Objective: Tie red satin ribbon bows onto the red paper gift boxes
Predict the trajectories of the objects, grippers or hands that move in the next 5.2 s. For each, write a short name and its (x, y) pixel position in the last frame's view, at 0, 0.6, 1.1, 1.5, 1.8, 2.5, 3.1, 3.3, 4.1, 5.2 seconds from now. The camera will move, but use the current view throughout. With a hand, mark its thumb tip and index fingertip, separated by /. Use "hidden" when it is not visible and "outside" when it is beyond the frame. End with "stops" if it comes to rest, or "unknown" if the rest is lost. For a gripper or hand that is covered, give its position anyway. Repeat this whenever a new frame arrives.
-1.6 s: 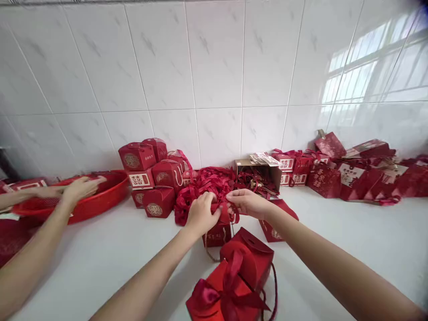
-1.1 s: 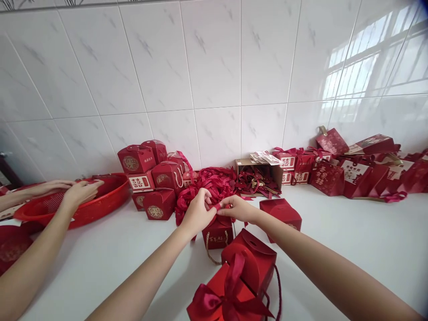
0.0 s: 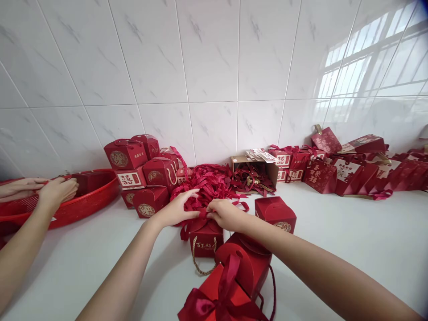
red gift box with gold cord handle: (206, 238) (221, 230) (215, 232) (218, 230) (219, 231) (220, 230) (214, 229) (214, 229) (211, 235) (209, 239)
red satin ribbon: (203, 217) (212, 210) (211, 206) (216, 207) (214, 208) (215, 209) (215, 206) (215, 207) (213, 212) (210, 217)
left hand: (199, 213)/(201, 190) (210, 212)/(202, 220) (211, 202)/(213, 187) (215, 208)/(212, 207) (213, 208)/(211, 207) (212, 206)/(208, 198) (213, 204)/(213, 206) (212, 205)/(212, 207) (209, 211)/(210, 214) (205, 215)/(205, 215)
right hand: (208, 216)/(207, 219) (221, 205)/(218, 209) (210, 205)/(215, 217) (218, 204)/(220, 199) (215, 211)/(214, 210) (215, 205)/(216, 209) (214, 206)/(213, 204) (218, 202)/(215, 205) (208, 202)/(211, 206) (221, 214)/(207, 226)

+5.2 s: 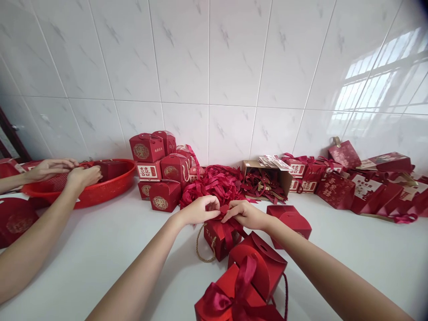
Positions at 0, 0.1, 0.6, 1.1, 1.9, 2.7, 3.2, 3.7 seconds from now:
red gift box with gold cord handle: (223, 237) (222, 237) (223, 237) (223, 235) (223, 234) (226, 231) (209, 226) (200, 223)
red satin ribbon: (224, 216) (223, 216) (224, 218) (224, 216) (225, 216) (227, 215) (210, 210) (199, 208)
left hand: (220, 213)/(220, 213) (221, 213)/(218, 215) (225, 216)/(219, 218) (228, 206)/(216, 212) (229, 214)/(221, 213) (229, 212)/(213, 210) (213, 205)/(203, 204) (202, 199)/(207, 186)
right hand: (235, 215)/(221, 224) (235, 214)/(221, 224) (234, 214)/(224, 225) (227, 210)/(231, 210) (231, 210)/(235, 210) (235, 205)/(234, 206) (234, 212)/(236, 208) (233, 208)/(230, 210)

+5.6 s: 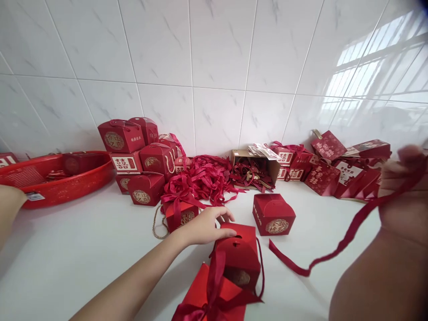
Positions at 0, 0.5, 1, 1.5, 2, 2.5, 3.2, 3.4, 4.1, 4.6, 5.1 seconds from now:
red gift box with dark red cord handle: (237, 252) (231, 234) (222, 230) (222, 233) (222, 235) (222, 232) (226, 235) (228, 234) (226, 236) stops
red satin ribbon: hidden (298, 253) (264, 264) (261, 260) (254, 256) (252, 218) (252, 238) (253, 238) (250, 243) (248, 245) (225, 217)
left hand: (237, 234)/(234, 225) (236, 234)/(240, 208) (231, 233)/(229, 208) (229, 211)/(231, 212) (222, 199)/(224, 203) (218, 215)/(215, 208) (212, 207)/(217, 200) (212, 207)/(218, 199) (205, 196)/(205, 202) (191, 189)/(198, 183) (224, 208)/(211, 214)

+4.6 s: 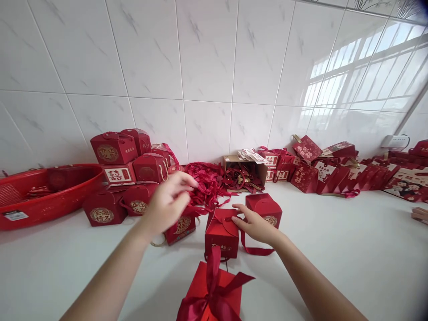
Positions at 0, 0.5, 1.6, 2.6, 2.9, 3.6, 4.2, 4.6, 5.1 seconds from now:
red gift box with dark red cord handle: (222, 234) (222, 236) (229, 237) stops
red satin ribbon: (243, 240) (221, 218) (228, 219) (236, 214) (239, 208) (243, 199) (235, 170) (226, 185) (228, 186)
left hand: (189, 193)/(196, 187) (219, 209)/(208, 217) (220, 214)/(211, 223) (193, 180)/(201, 186) (195, 167)/(207, 168) (215, 163)/(210, 154) (234, 172)/(229, 172) (222, 179)/(222, 174) (221, 182)/(222, 173)
right hand: (233, 217)/(231, 206) (235, 217)/(242, 228) (245, 212)/(255, 225) (263, 197)/(251, 196) (255, 183)/(250, 177) (254, 160)/(253, 160) (239, 168)/(239, 171) (238, 185)/(226, 185) (245, 189)/(234, 184)

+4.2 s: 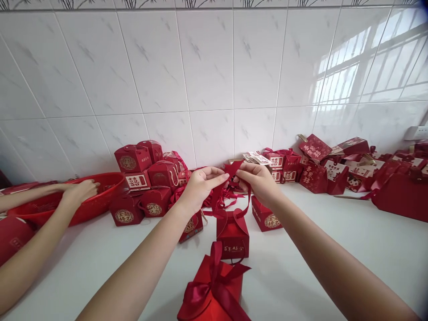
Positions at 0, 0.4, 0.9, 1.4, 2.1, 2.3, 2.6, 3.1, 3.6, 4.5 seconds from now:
red satin ribbon: (231, 173) (224, 187) (226, 188) (228, 219) (229, 219) (230, 219) (229, 220) (236, 210) (233, 212) (226, 218)
left hand: (230, 175)/(226, 175) (221, 181)/(222, 177) (220, 184)/(221, 176) (172, 216)/(182, 221) (222, 217)/(213, 221) (223, 218)/(214, 229) (221, 219)/(207, 227) (236, 214)/(231, 209) (225, 210)/(224, 204) (227, 212)/(216, 225)
right hand: (234, 172)/(235, 174) (234, 186)/(224, 187) (242, 190)/(232, 185) (286, 214)/(284, 214) (238, 218)/(250, 227) (241, 213)/(251, 223) (248, 216)/(256, 222) (243, 207)/(240, 208) (231, 211)/(230, 214) (232, 216)/(230, 220)

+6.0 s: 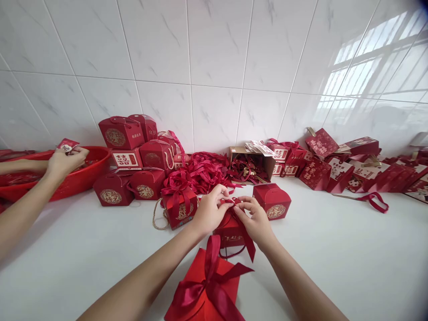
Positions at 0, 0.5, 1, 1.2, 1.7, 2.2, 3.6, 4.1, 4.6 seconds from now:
red satin ribbon: (233, 204) (235, 206) (234, 210) (232, 210) (226, 213) (221, 210) (220, 215) stops
left hand: (232, 204)/(229, 199) (234, 209)/(235, 206) (230, 210)/(232, 210) (229, 207)/(231, 209) (221, 207)/(226, 208) (218, 205)/(223, 207) (215, 207)/(222, 209) (216, 205)/(222, 209) (227, 201)/(223, 210)
right hand: (234, 207)/(232, 212) (236, 203)/(232, 210) (242, 211)/(238, 195) (238, 209)/(236, 199) (234, 215)/(247, 231) (235, 208)/(219, 207) (231, 220)/(211, 224) stops

